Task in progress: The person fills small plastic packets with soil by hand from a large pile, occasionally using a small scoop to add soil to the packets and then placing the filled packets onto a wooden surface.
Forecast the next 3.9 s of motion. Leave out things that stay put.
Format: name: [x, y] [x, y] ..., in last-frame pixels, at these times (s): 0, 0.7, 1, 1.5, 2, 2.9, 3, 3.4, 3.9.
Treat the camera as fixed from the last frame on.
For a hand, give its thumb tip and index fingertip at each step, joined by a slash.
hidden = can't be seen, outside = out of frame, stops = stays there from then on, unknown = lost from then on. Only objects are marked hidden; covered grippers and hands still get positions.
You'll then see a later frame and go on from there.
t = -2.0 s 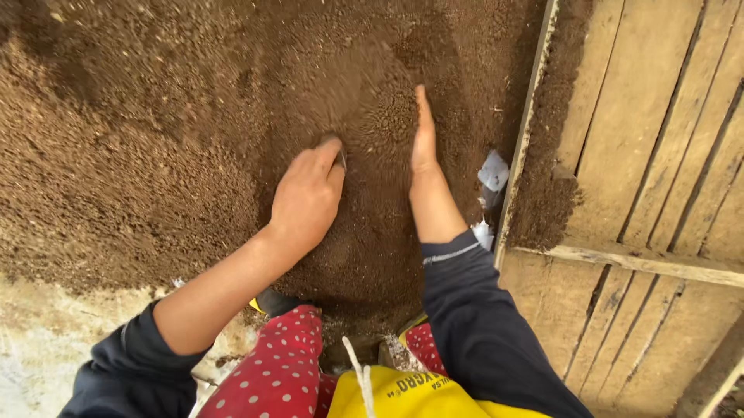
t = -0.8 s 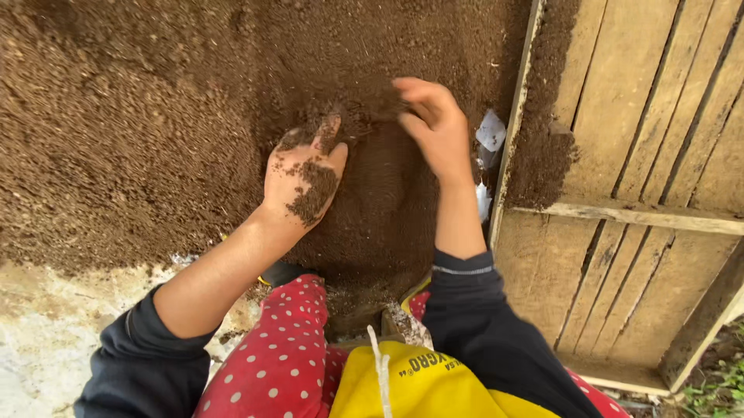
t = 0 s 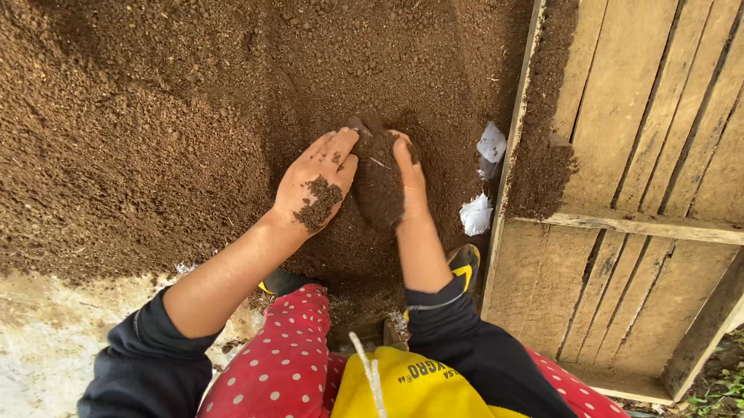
small clear plastic packet: [358, 135] [362, 162] [410, 150] [558, 137] hidden hidden hidden hidden hidden
small clear plastic packet: hidden hidden hidden hidden hidden [386, 135] [386, 133] [400, 162] [350, 145]
bundle of flat plastic packets: [492, 143] [492, 143] [492, 143] [492, 143] [476, 131] [400, 165] [431, 149] [471, 158] [471, 158]
left hand: [354, 167]/[355, 149] [360, 120]/[379, 120] [391, 131]/[375, 95] [424, 161]/[412, 127] [425, 198]/[443, 170] [374, 128]/[368, 136] [367, 131]/[364, 135] [384, 149]/[394, 136] [354, 162]/[349, 145]
right hand: [389, 144]/[374, 130] [371, 170]/[371, 141] [416, 171]/[430, 121] [562, 143]/[557, 131] [476, 144]/[493, 121] [411, 145]/[410, 139] [439, 138]/[440, 134] [389, 160]/[392, 150] [410, 198]/[434, 181]

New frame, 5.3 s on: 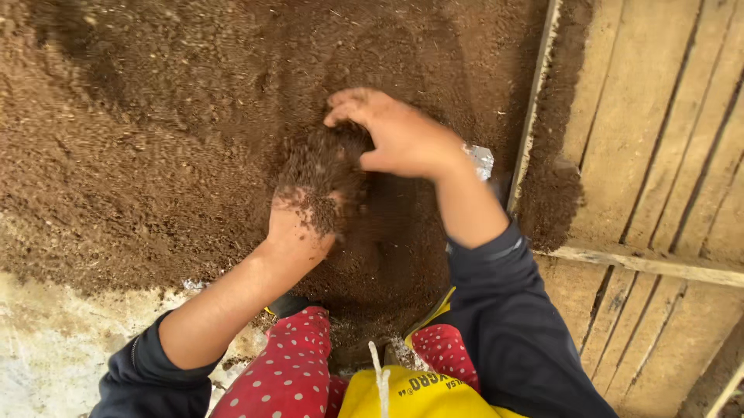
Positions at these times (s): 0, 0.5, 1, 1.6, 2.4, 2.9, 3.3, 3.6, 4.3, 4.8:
small clear plastic packet: [339, 157] [348, 159] [367, 165] [367, 168] [382, 179] [580, 142] hidden hidden hidden hidden
small clear plastic packet: [479, 160] [479, 160] [479, 160] [479, 160] [479, 160] [479, 160] [479, 160] [439, 190] [388, 203] [391, 198]
left hand: [301, 153]/[331, 144] [344, 196]/[342, 181] [361, 190]/[357, 185] [358, 191]/[356, 185] [374, 159]/[383, 156] [414, 178]/[411, 149] [414, 206]/[426, 187] [431, 219]/[413, 162] [387, 178]/[361, 185] [387, 213]/[384, 203]
right hand: [358, 150]/[337, 109] [377, 139]/[374, 127] [419, 174]/[427, 155] [405, 176]/[394, 170] [386, 213]/[399, 167] [586, 151]/[577, 135] [533, 156]/[554, 135] [451, 187]/[468, 155] [417, 188]/[389, 186] [394, 202]/[388, 220]

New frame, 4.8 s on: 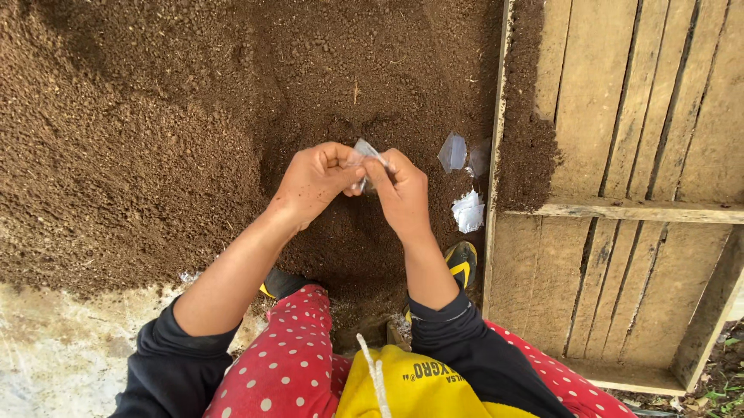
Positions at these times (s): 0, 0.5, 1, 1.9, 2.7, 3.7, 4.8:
small clear plastic packet: [369, 160] [372, 179] [357, 168] [336, 137] [323, 143] [335, 137] [347, 158]
left hand: [365, 173]/[362, 166] [359, 171]/[372, 165] [351, 173]/[351, 173] [333, 145]/[330, 155] [321, 154]/[318, 144] [344, 166]/[342, 142] [329, 113]/[361, 123]
right hand: [370, 159]/[367, 178] [389, 168]/[374, 162] [407, 192]/[419, 178] [378, 53]/[361, 51] [303, 28]/[293, 26] [359, 146]/[365, 129] [354, 172]/[349, 140]

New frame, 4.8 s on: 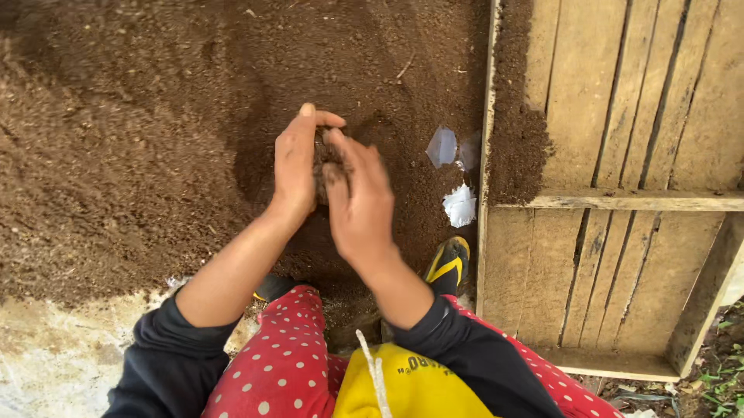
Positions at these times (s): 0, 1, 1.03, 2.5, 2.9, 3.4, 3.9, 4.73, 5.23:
small clear plastic packet: [327, 160] [522, 111] [522, 110] hidden hidden hidden hidden hidden hidden
small clear plastic packet: hidden hidden hidden [300, 137] [299, 131] [298, 124] [297, 117] [300, 146] [306, 146]
left hand: [305, 113]/[340, 123] [385, 176]/[384, 145] [384, 178]/[384, 145] [305, 150]/[300, 148] [312, 156]/[299, 156] [312, 165]/[305, 178] [304, 148]/[302, 135] [315, 170]/[313, 161] [310, 166]/[315, 150]
right hand: [334, 175]/[327, 142] [516, 111]/[523, 90] [516, 112]/[525, 86] [395, 164]/[396, 155] [398, 94]/[389, 81] [398, 11]/[373, 17] [318, 103]/[309, 88] [333, 144]/[328, 120] [331, 140]/[332, 120]

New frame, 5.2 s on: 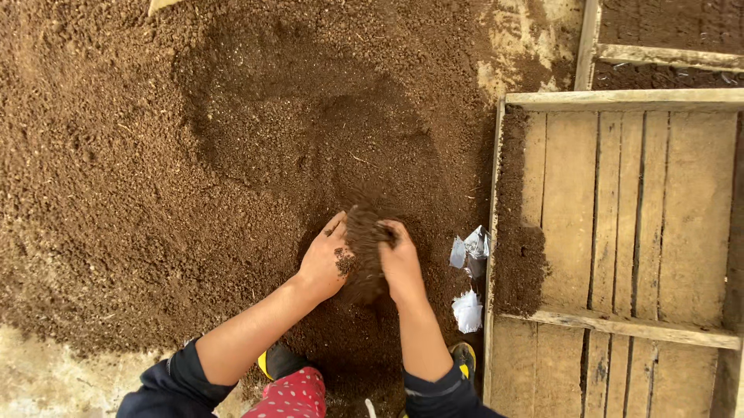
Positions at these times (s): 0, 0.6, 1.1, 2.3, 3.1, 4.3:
small clear plastic packet: hidden hidden hidden hidden [397, 255] [381, 264]
bundle of flat plastic packets: [458, 252] [458, 252] [458, 252] [458, 252] [399, 267] [436, 264]
left hand: [355, 251]/[361, 240] [352, 255]/[349, 251] [358, 216]/[363, 217] [388, 239]/[397, 229] [390, 247]/[390, 247] [363, 251]/[369, 262]
right hand: [376, 233]/[377, 220] [389, 215]/[406, 243] [373, 245]/[366, 228] [505, 237]/[513, 214] [404, 260]/[414, 251] [402, 274]/[403, 262]

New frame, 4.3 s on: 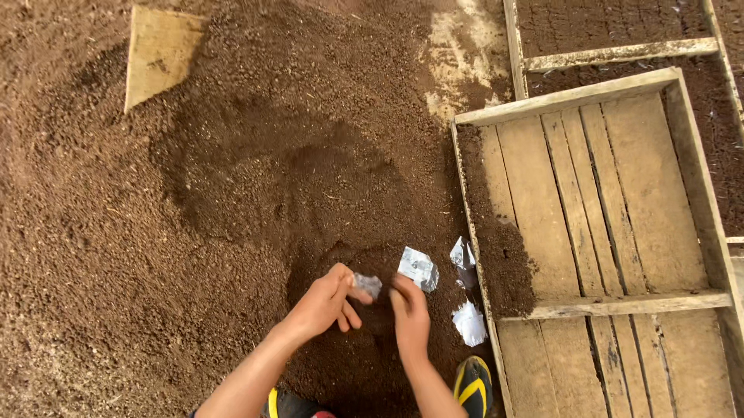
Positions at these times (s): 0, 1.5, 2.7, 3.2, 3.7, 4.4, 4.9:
small clear plastic packet: [366, 286] [337, 261] [337, 269] [347, 271] [345, 274] [340, 273] [348, 269]
left hand: [348, 277]/[355, 286] [344, 282]/[337, 278] [336, 277]/[327, 263] [347, 289]/[348, 278] [353, 288]/[352, 285] [343, 263]/[338, 264] [337, 243]/[346, 244]
right hand: [390, 293]/[391, 282] [383, 223]/[370, 215] [356, 276]/[358, 251] [385, 266]/[380, 261] [381, 268]/[380, 258] [375, 248]/[372, 254] [354, 271]/[352, 256]

